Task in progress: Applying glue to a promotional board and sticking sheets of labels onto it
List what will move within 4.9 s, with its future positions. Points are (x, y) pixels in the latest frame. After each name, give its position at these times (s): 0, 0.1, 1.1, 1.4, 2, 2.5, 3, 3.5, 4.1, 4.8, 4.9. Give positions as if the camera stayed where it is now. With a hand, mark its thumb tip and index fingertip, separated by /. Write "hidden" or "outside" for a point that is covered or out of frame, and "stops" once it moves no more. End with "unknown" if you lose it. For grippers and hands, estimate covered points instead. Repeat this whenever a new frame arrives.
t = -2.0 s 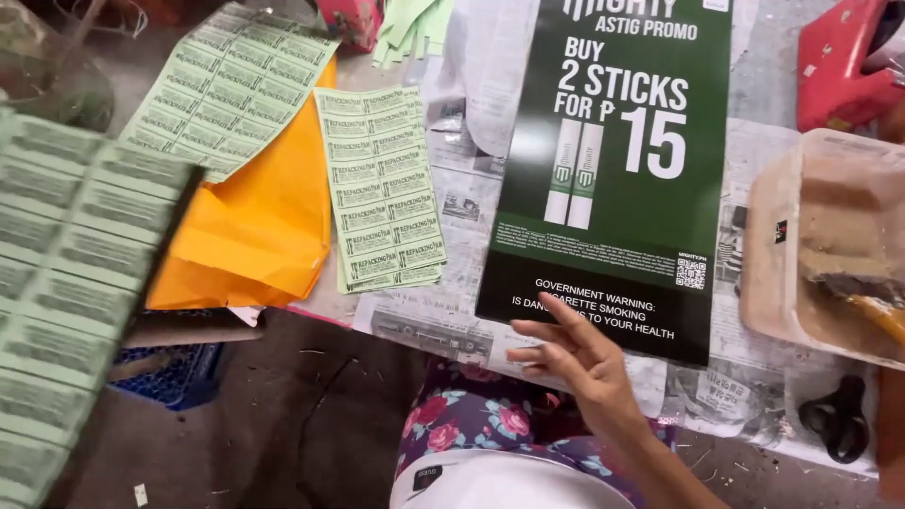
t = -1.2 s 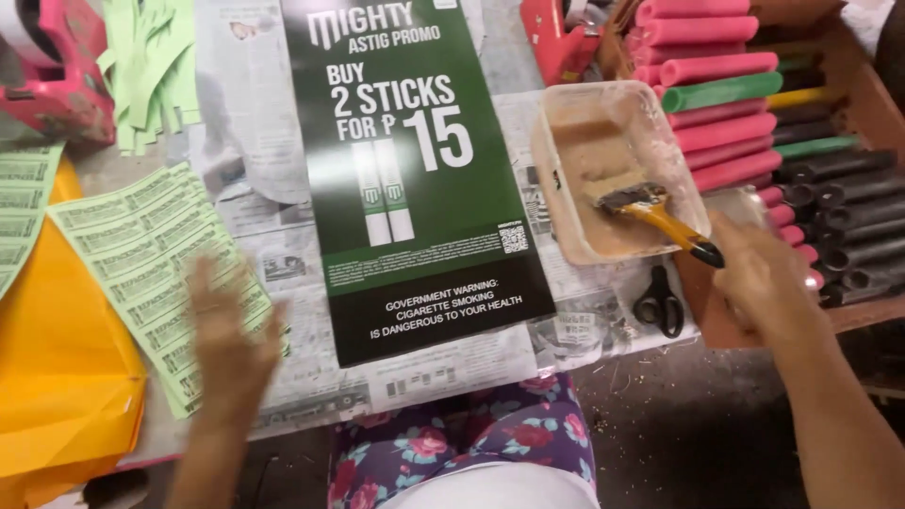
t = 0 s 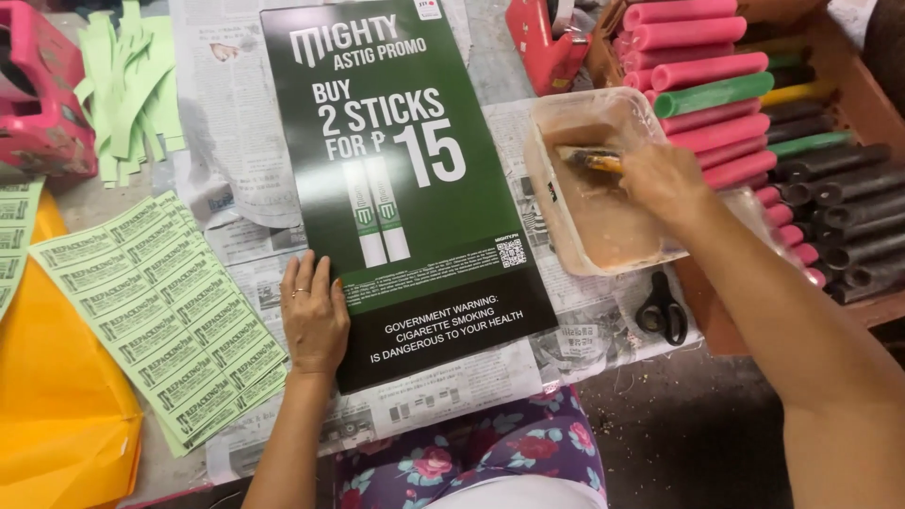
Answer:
yellow-handled glue brush: (600, 161) (608, 178) (672, 86) (417, 37) (352, 20) (373, 113) (313, 32) (342, 142) (323, 35) (423, 92) (385, 53)
left hand: (339, 279)/(327, 257) (337, 280)/(323, 257) (334, 282)/(313, 252) (337, 281)/(313, 246) (335, 280)/(305, 239) (331, 278)/(299, 236) (333, 277)/(299, 238) (333, 276)/(302, 238) (337, 282)/(309, 240) stops
right hand: (634, 172)/(639, 179) (634, 179)/(640, 192) (712, 116)/(701, 98) (453, 48)/(443, 42) (385, 49)/(392, 60) (404, 129)/(389, 114) (322, 60)/(322, 66) (350, 134)/(365, 156) (340, 64)/(342, 46) (453, 122)/(445, 117) (421, 84)/(408, 66)

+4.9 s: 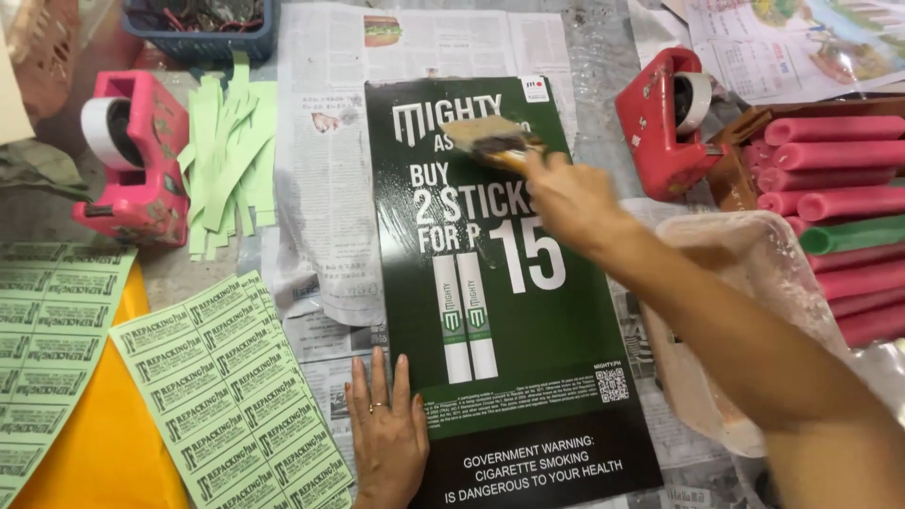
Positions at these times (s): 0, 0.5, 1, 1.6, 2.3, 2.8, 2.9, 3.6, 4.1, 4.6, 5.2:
yellow-handled glue brush: (503, 150) (533, 106) (589, 341) (508, 271) (446, 339) (545, 396) (509, 430) (481, 415) (516, 479) (546, 336) (637, 309)
left hand: (420, 400)/(401, 354) (417, 398)/(397, 353) (420, 398)/(401, 353) (406, 400)/(404, 358) (412, 405)/(403, 382) outside/(416, 506) outside/(428, 505) outside outside outside outside
right hand: (545, 195)/(530, 171) (562, 139)/(557, 132) (666, 364)/(620, 317) (555, 292)/(548, 270) (495, 359)/(487, 344) (605, 463)/(590, 418) (569, 476)/(561, 434) (530, 451)/(538, 443) (580, 497)/(578, 482) (585, 383)/(596, 384) (697, 354)/(698, 357)

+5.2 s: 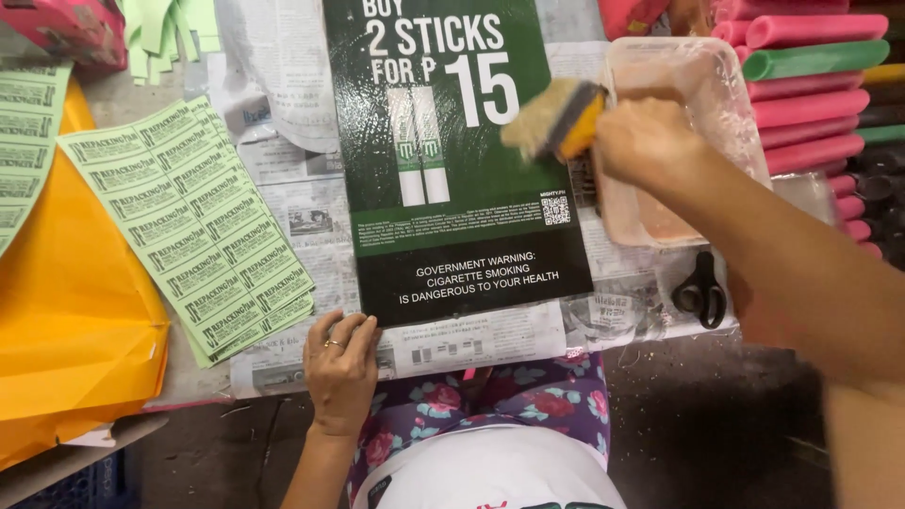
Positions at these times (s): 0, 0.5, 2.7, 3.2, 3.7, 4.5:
yellow-handled glue brush: (573, 120) (572, 276) hidden hidden hidden hidden
green label sheet: (24, 141) (24, 141) (24, 141) outside outside outside
left hand: (376, 324)/(374, 320) (373, 324)/(372, 317) (84, 310)/(77, 335) outside outside (1, 502)/(18, 469)
right hand: (623, 158)/(624, 165) (602, 322)/(609, 319) unknown

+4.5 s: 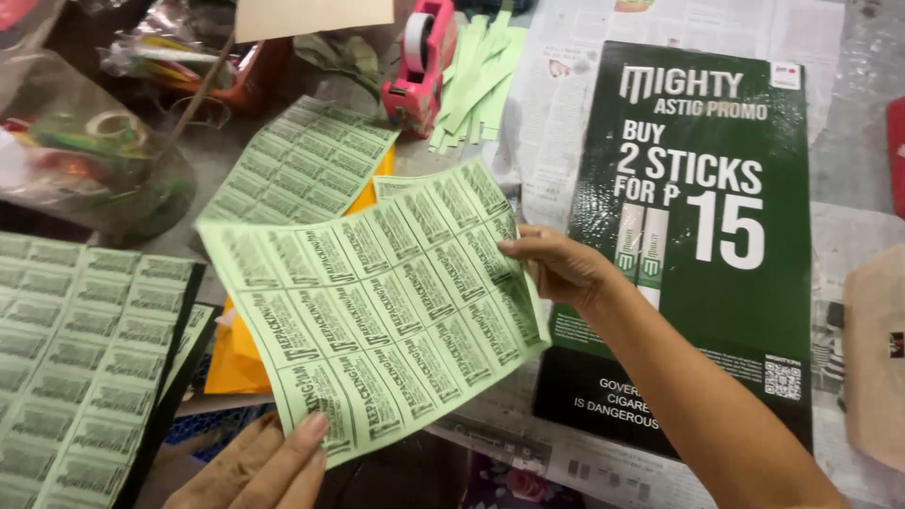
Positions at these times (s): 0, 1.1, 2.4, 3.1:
green label sheet: (379, 311) (715, 94) (686, 115) (690, 113)
left hand: (306, 456)/(326, 439) (613, 127)/(619, 129) (649, 129)/(635, 87) (599, 161)/(622, 93)
right hand: (503, 246)/(484, 229) (803, 104)/(811, 80) (703, 98)/(728, 70) (701, 101)/(727, 71)

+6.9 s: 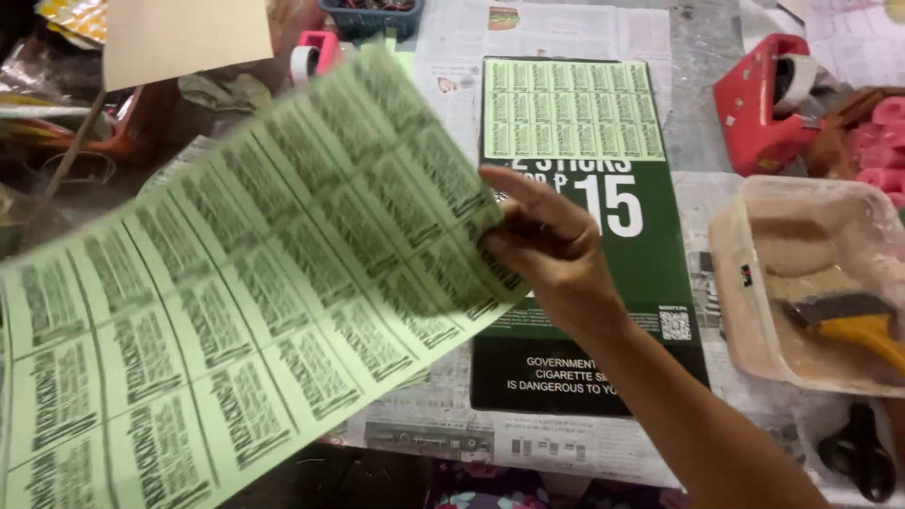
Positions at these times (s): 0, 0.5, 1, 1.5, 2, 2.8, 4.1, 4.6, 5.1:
green label sheet: (254, 311) (504, 227) (550, 248) (572, 216) (576, 222) (576, 227) (577, 225) (574, 228) (580, 233)
right hand: (488, 253)/(483, 188) (669, 239)/(678, 194) (646, 265)/(637, 238) (662, 238)/(657, 216) (632, 211)/(634, 185) (585, 206)/(598, 178) (586, 209)/(599, 180) (589, 210)/(601, 180) (544, 173)/(563, 154)

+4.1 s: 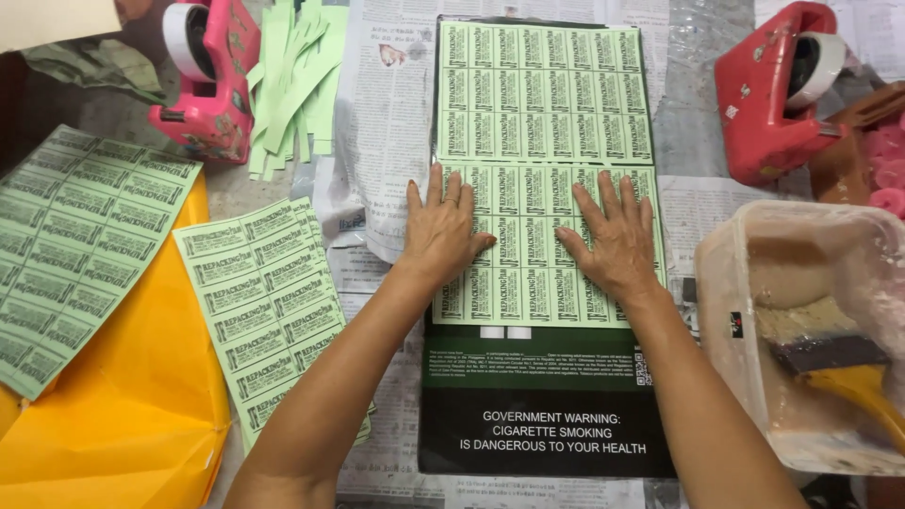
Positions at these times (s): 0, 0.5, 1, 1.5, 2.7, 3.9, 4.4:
right hand: (556, 228)/(574, 188) (560, 229)/(577, 189) (508, 182)/(533, 154) (557, 215)/(579, 183) (559, 214)/(580, 181) (481, 294)/(497, 247) (600, 305)/(614, 272)

